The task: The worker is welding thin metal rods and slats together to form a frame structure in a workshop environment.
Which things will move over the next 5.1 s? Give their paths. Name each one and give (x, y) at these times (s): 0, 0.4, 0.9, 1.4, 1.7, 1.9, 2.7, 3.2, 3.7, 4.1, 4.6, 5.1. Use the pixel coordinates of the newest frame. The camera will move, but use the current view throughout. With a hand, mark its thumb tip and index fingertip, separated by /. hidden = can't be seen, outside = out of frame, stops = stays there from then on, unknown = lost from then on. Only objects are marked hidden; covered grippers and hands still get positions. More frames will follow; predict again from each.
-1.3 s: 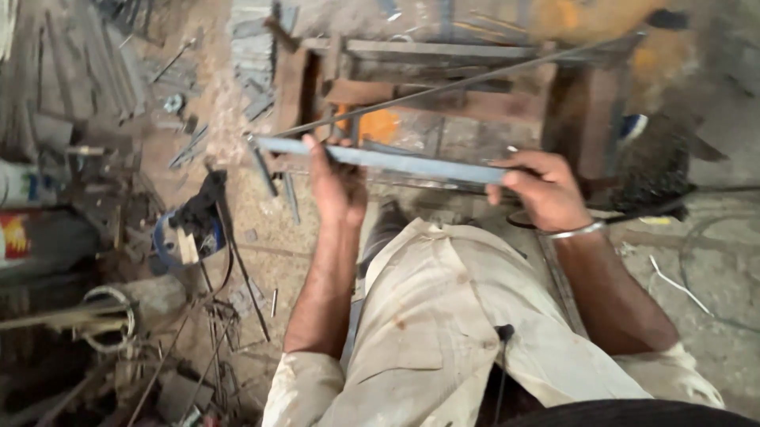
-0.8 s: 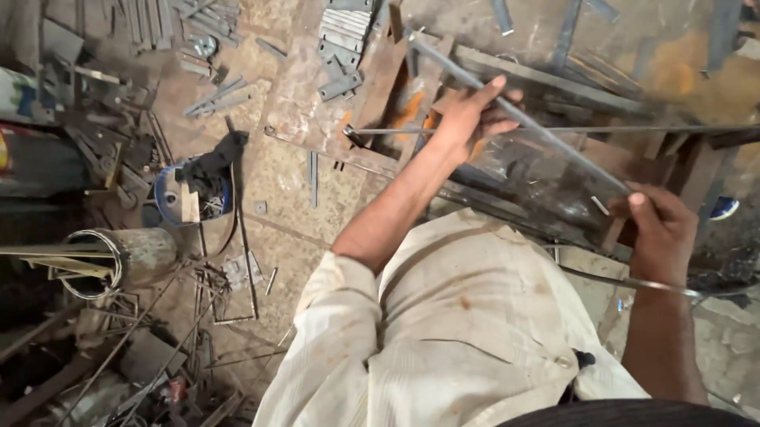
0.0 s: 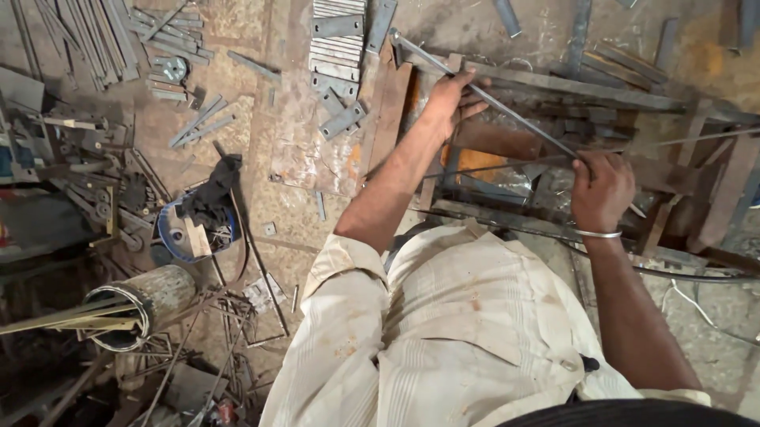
flat gray metal bar with end pin: (493, 102) (492, 102) (485, 102) (477, 99) (488, 101) (503, 112) stops
left hand: (470, 72)/(476, 74) (471, 73)/(467, 86) (461, 74)/(458, 81) (445, 79)/(442, 76) (452, 72)/(418, 56) (548, 96)/(519, 56) (624, 222)/(621, 195) (684, 300)/(728, 262) (500, 252)/(496, 225) (499, 265)/(499, 233) (497, 261)/(496, 231) (499, 260)/(501, 239)
right hand: (579, 166)/(581, 159) (578, 159)/(578, 154) (579, 156)/(594, 141) (579, 222)/(595, 218) (593, 220)/(618, 205) outside (599, 282)/(597, 280) outside/(721, 256) (530, 331)/(539, 312) (524, 329)/(528, 320) (537, 387)/(532, 380) (558, 388)/(558, 364)

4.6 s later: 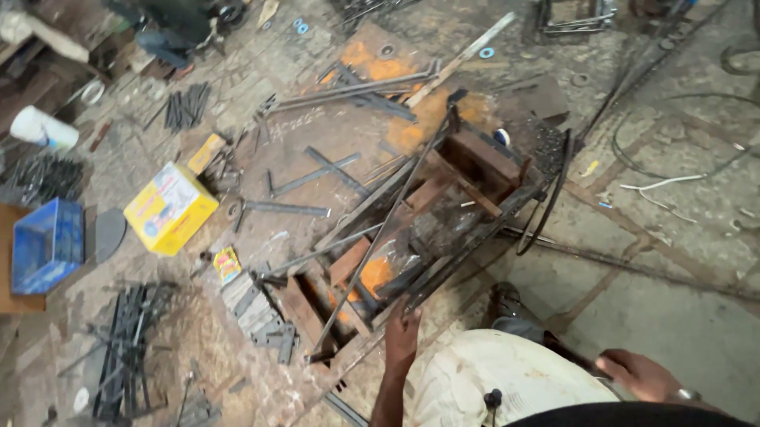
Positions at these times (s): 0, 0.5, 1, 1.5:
smartphone in brown flip case: hidden hidden (454, 250) (438, 231)
left hand: (418, 309)/(406, 295) (410, 307)/(407, 296) (453, 278)/(433, 256) (401, 321)/(418, 281)
right hand: (598, 360)/(600, 361) (593, 340)/(582, 325) (462, 236)/(454, 240) (444, 201)/(435, 220)

